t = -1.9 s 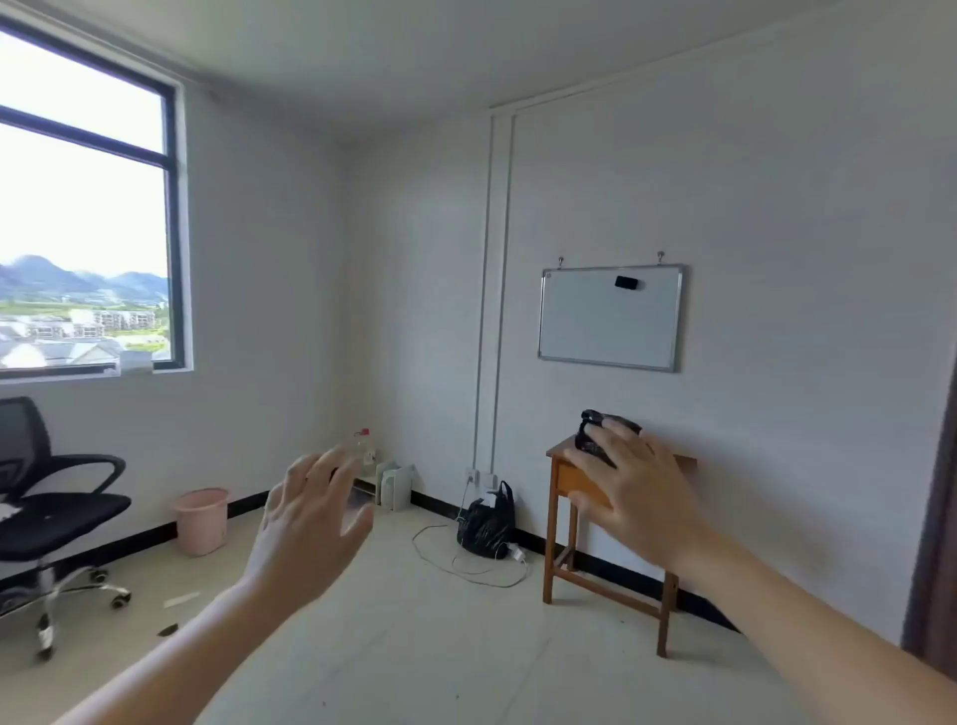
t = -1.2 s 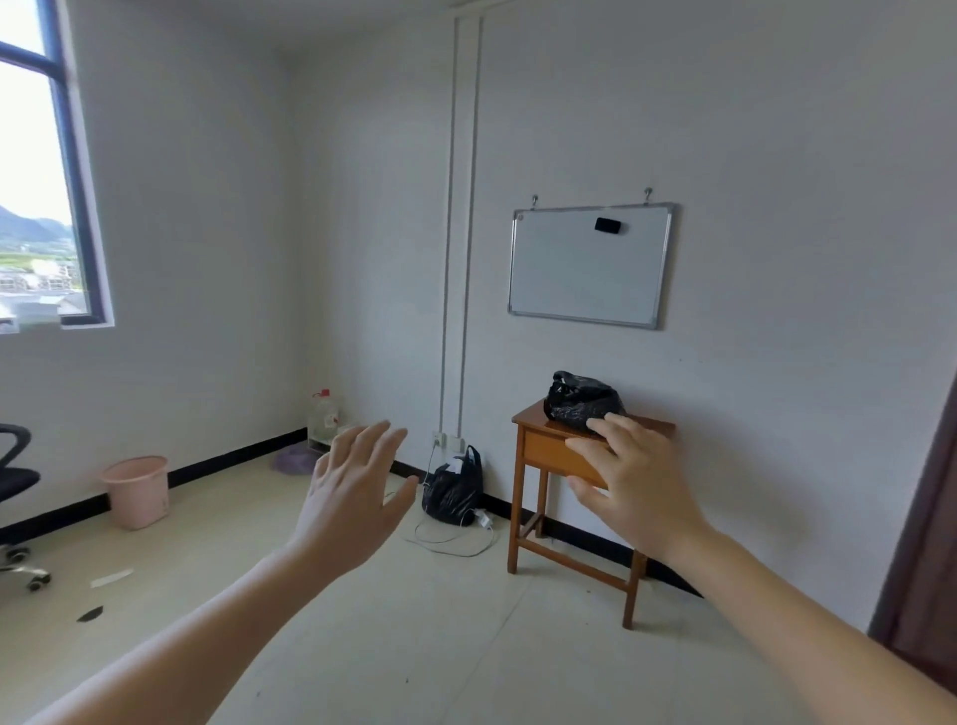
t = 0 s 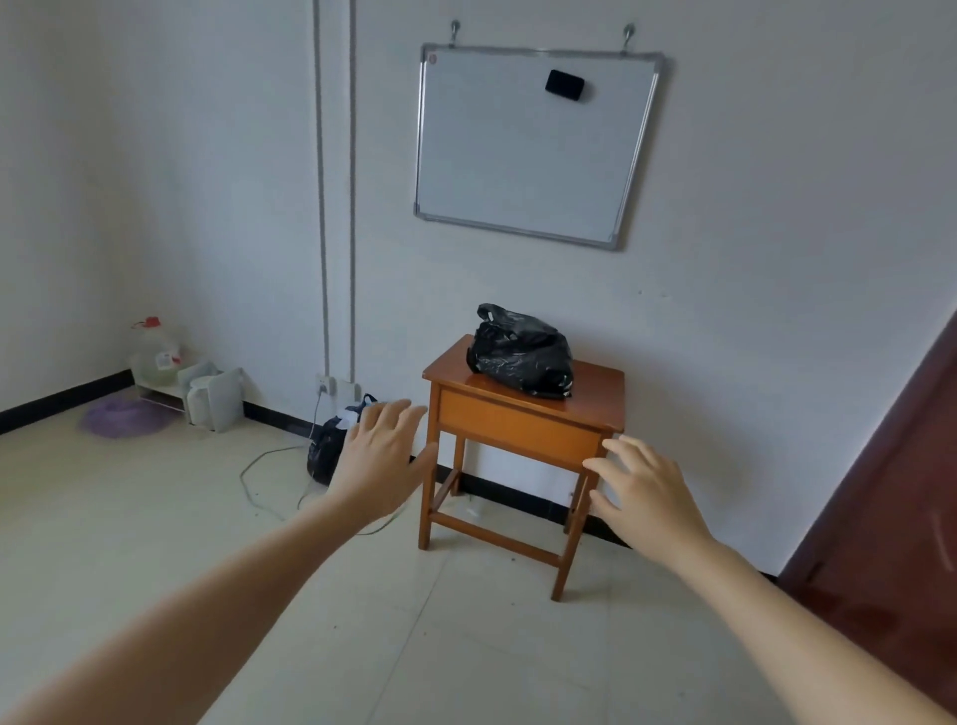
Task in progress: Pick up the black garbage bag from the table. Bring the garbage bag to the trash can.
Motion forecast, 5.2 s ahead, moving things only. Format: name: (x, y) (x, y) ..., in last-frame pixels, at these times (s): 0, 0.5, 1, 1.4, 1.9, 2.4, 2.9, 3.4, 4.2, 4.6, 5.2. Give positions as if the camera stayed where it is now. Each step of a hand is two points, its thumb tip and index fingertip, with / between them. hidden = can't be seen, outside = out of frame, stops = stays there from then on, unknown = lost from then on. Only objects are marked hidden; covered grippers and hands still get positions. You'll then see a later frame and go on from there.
black garbage bag: (520, 354) (520, 354) (520, 354) (520, 354) (520, 354) (520, 354) (500, 344) (461, 351) (339, 448) (231, 458) outside
left hand: (433, 436)/(422, 399) (435, 378)/(427, 358) (480, 357)/(475, 344) (516, 332)/(510, 320) (527, 366)/(532, 324) (508, 392)/(514, 365) (486, 388)/(486, 374) (458, 381)/(453, 390) (301, 460)/(296, 479) (171, 485)/(163, 475) outside
right hand: (589, 482)/(581, 454) (541, 416)/(534, 400) (553, 385)/(550, 374) (565, 359)/(562, 347) (542, 363)/(548, 340) (533, 391)/(535, 366) (539, 381)/(536, 375) (499, 376)/(495, 369) (360, 418)/(349, 414) (231, 404)/(217, 408) outside

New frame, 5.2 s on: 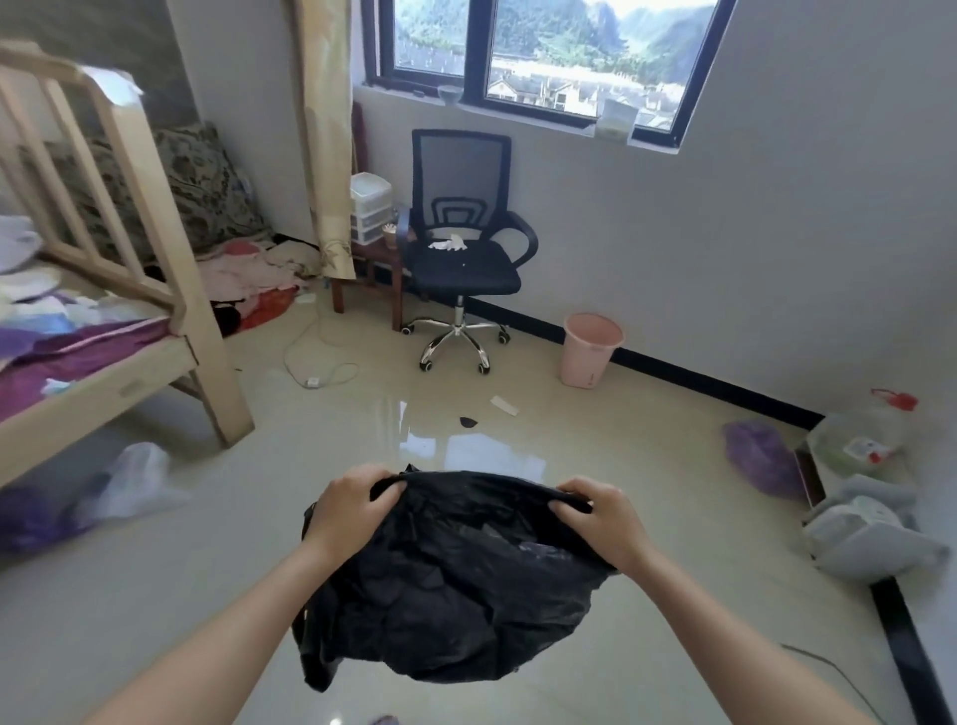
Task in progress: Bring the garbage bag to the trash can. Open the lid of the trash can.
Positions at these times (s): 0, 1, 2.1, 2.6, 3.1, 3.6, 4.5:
black garbage bag: (453, 576) (586, 323) (610, 269) (629, 283) (600, 345) (588, 373) (588, 368)
left hand: (399, 478)/(400, 480) (556, 305)/(554, 309) (592, 269)/(592, 273) (603, 291)/(603, 293) (581, 348)/(581, 349) (574, 366)/(571, 363) (581, 355)/(582, 340)
right hand: (553, 505)/(550, 498) (628, 320)/(623, 321) (641, 276)/(637, 279) (645, 299)/(641, 302) (614, 355)/(613, 357) (600, 381)/(601, 376) (600, 355)/(597, 344)

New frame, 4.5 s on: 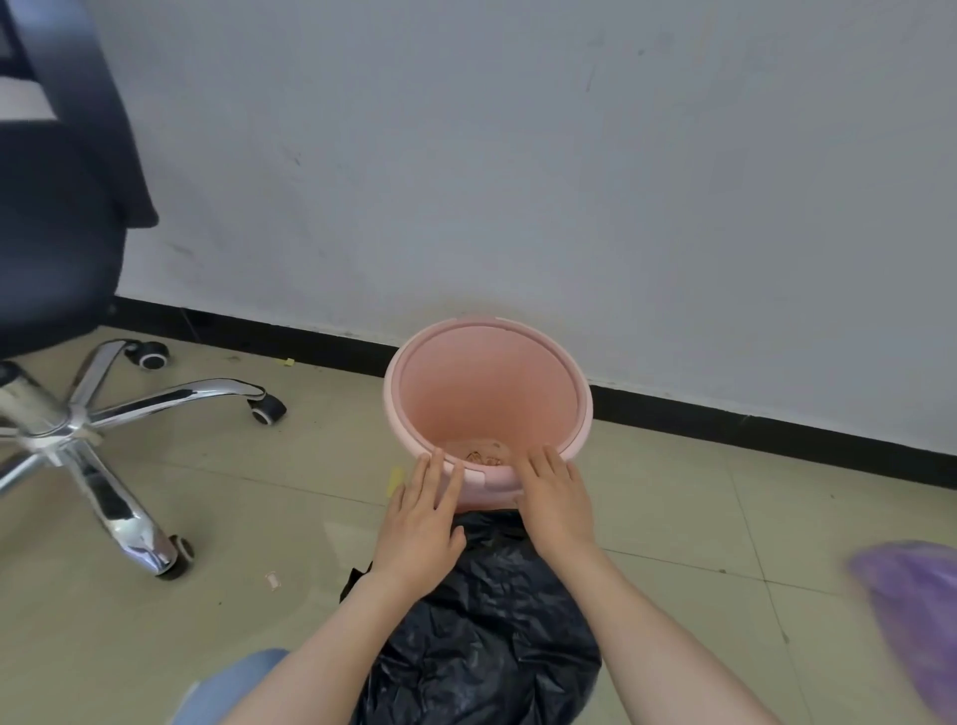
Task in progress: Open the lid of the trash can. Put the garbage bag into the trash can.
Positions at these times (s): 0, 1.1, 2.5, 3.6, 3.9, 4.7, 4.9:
black garbage bag: (481, 628) (481, 628) (481, 628) outside (714, 692) (586, 523) (530, 516)
pink trash can ring lid: (487, 396) (521, 396) (514, 247) stops
left hand: (458, 517)/(453, 453) (459, 553)/(462, 476) (465, 549)/(465, 474) (555, 692)/(549, 588) (679, 621)/(649, 503) (460, 422)/(454, 411) (412, 431)/(388, 416)
right hand: (525, 499)/(511, 458) (538, 469)/(515, 421) (557, 388)/(561, 326) (646, 672)/(639, 656) (769, 525)/(765, 527) (773, 404)/(841, 381) (670, 413)/(700, 399)

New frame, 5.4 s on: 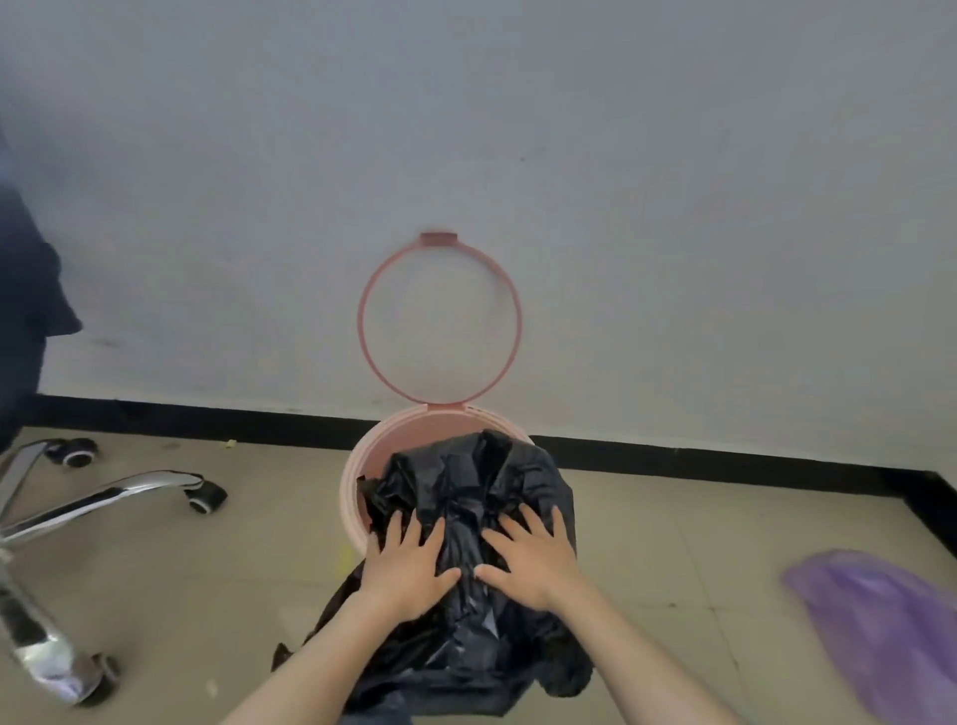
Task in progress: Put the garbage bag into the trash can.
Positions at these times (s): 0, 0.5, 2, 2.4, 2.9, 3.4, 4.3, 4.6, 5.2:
black garbage bag: (467, 576) (466, 562) (450, 543) (452, 540) (442, 529) (447, 504) (453, 504) (448, 505) (454, 519)
left hand: (460, 562)/(438, 510) (461, 532)/(439, 508) (442, 538)/(429, 483) (441, 576)/(423, 520) (435, 627)/(419, 546) (371, 591)/(386, 574) (454, 594)/(457, 525) (405, 634)/(428, 599) (479, 579)/(467, 519)
right hand: (472, 561)/(480, 521) (462, 549)/(494, 561) (499, 521)/(499, 528) (495, 546)/(484, 496) (539, 476)/(537, 486) (558, 424)/(561, 410) (538, 621)/(524, 550) (567, 581)/(535, 543) (550, 572)/(553, 572)

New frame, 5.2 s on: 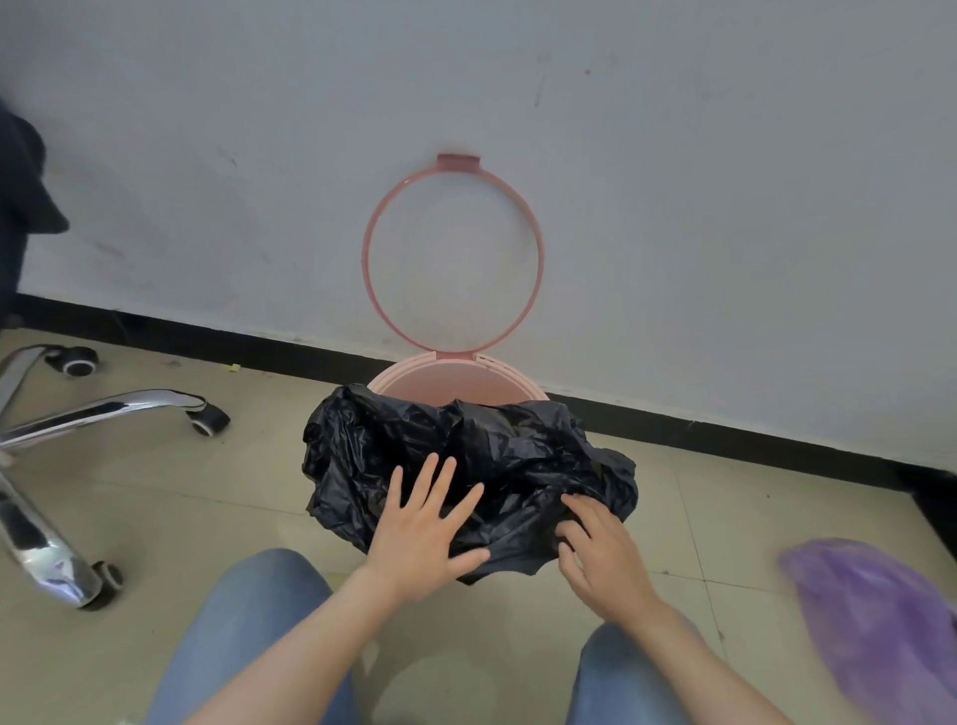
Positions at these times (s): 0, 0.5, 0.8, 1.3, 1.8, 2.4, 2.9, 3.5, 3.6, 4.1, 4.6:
black garbage bag: (467, 478) (446, 462) (445, 462) (446, 517) (456, 523) (450, 523) (444, 506) (456, 507) (454, 512) (461, 534) (460, 527)
left hand: (488, 541)/(479, 477) (480, 556)/(479, 491) (481, 558)/(477, 483) (407, 427)/(379, 400) (433, 496)/(412, 482) (410, 436)/(417, 428) (396, 454)/(347, 399) (372, 508)/(352, 462) (372, 512)/(350, 469) (376, 477)/(351, 426) (385, 464)/(350, 422)
right hand: (560, 541)/(563, 540) (523, 457)/(540, 420) (545, 471)/(538, 424) (552, 497)/(539, 446) (550, 496)/(538, 447) (550, 497)/(539, 448) (548, 495)/(539, 446) (546, 495)/(534, 446) (544, 501)/(534, 450) (523, 445)/(522, 456) (482, 407)/(488, 388)

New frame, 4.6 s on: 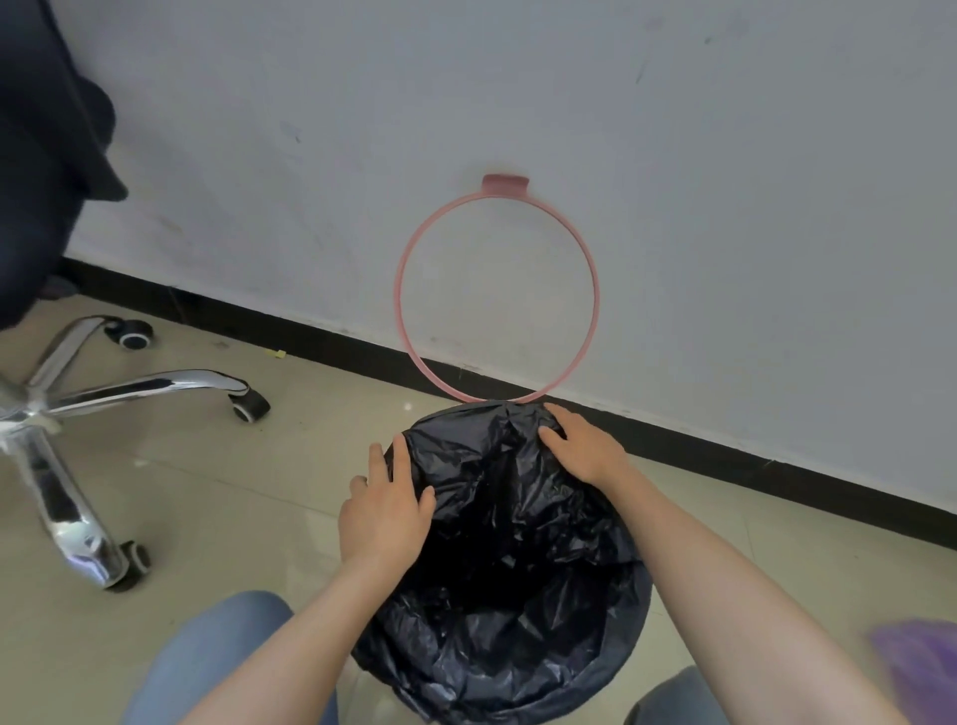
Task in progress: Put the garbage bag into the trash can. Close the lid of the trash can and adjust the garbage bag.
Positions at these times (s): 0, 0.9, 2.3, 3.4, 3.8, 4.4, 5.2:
left hand: (427, 479)/(393, 428) (447, 438)/(426, 473) (471, 625)/(452, 550) (446, 566)/(441, 537) (445, 534)/(444, 497) (430, 510)/(397, 431) (446, 498)/(397, 432)
right hand: (538, 425)/(545, 403) (595, 457)/(593, 487) (538, 642)/(557, 611) (537, 605)/(539, 596) (499, 558)/(494, 555) (498, 537)/(491, 510) (577, 358)/(605, 347)

